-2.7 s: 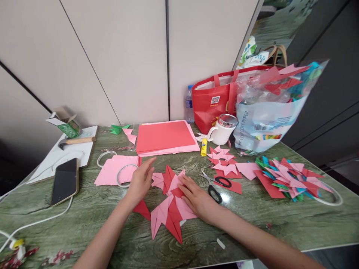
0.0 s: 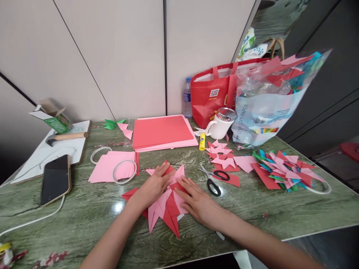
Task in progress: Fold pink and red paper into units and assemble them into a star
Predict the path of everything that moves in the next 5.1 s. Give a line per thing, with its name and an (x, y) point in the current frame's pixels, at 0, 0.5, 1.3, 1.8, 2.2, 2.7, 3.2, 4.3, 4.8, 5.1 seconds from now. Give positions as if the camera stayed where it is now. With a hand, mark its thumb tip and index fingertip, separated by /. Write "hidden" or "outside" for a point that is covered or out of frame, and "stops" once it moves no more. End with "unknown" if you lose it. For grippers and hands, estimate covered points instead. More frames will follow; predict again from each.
left hand: (171, 181)/(176, 174) (174, 185)/(176, 172) (173, 183)/(178, 173) (173, 183)/(178, 174) (175, 185)/(178, 174) (176, 197)/(178, 174) (176, 198)/(175, 166) (172, 182)/(171, 161) (192, 233)/(192, 212) (193, 234)/(190, 213)
right hand: (182, 204)/(174, 190) (186, 202)/(179, 188) (188, 194)/(181, 183) (190, 199)/(182, 189) (189, 201)/(181, 192) (192, 201)/(183, 193) (178, 184)/(172, 185) (168, 190)/(164, 187) (169, 191)/(163, 187) (169, 193)/(164, 187)

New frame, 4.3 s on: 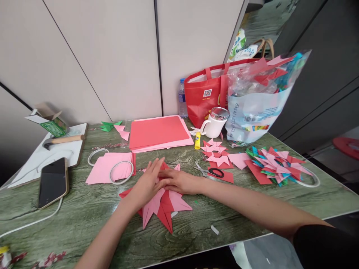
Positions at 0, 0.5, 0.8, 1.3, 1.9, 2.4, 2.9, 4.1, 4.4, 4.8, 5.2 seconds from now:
left hand: (167, 181)/(166, 161) (188, 229)/(188, 209) (188, 231)/(186, 210) (187, 231)/(186, 210) (171, 226)/(171, 211) (170, 227)/(172, 209) (168, 227)/(178, 213) (173, 217)/(173, 204) (172, 216)/(172, 202) (172, 216)/(173, 202) (128, 196)/(125, 190)

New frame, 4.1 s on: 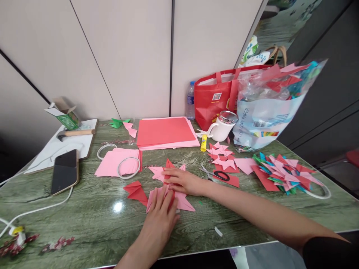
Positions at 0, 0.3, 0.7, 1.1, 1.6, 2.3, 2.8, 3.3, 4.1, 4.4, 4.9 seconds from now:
red folded paper unit: (136, 192) (136, 192) (136, 192) (136, 192) (134, 195) (123, 195) (152, 185) (154, 184) stops
left hand: (177, 214)/(177, 201) (177, 213)/(177, 199) (177, 213)/(178, 200) (134, 189)/(132, 184) (133, 195)/(132, 186) (123, 189)/(120, 181) (153, 183)/(155, 182) (156, 183)/(156, 180) (150, 184)/(154, 176) (153, 186)/(154, 178) (152, 193)/(152, 176)

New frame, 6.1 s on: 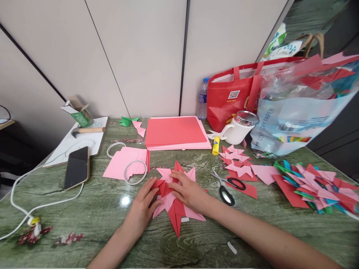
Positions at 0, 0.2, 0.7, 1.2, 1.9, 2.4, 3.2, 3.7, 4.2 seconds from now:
left hand: (160, 199)/(161, 190) (160, 200)/(159, 190) (165, 198)/(163, 186) (158, 193)/(162, 188) (162, 202)/(162, 190) (161, 200)/(164, 197) (159, 194)/(164, 195) (163, 208)/(170, 196) (171, 200)/(170, 188)

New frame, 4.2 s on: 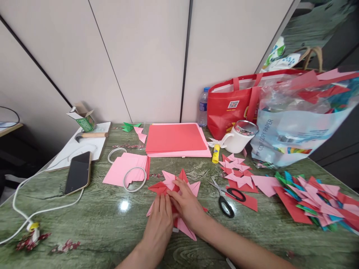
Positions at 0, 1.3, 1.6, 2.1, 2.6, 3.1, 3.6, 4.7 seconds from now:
red folded paper unit: (159, 189) (161, 183) stops
left hand: (170, 209)/(169, 197) (170, 206)/(179, 193) (170, 207)/(178, 194) (170, 205)/(179, 193) (173, 204)/(181, 192) stops
right hand: (173, 196)/(167, 194) (177, 180)/(169, 179) (172, 180)/(170, 179) (170, 177)/(169, 178) (171, 178)/(168, 179) (177, 175)/(172, 176) (180, 189)/(164, 174) (179, 187)/(164, 179)

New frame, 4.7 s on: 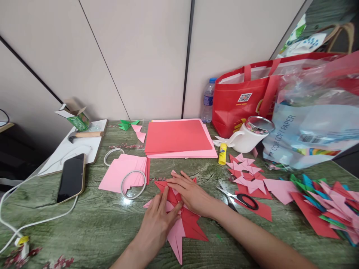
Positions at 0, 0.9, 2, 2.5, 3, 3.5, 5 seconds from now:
left hand: (176, 212)/(183, 199) (178, 213)/(173, 198) (177, 210)/(173, 198) (180, 215)/(175, 201) (179, 213)/(173, 207) (176, 213)/(174, 207) (163, 218)/(165, 204)
right hand: (183, 194)/(166, 185) (182, 192)/(167, 184) (180, 196)/(166, 189) (181, 197)/(164, 187) (179, 197)/(166, 188) (173, 220)/(166, 196) (173, 221)/(165, 198)

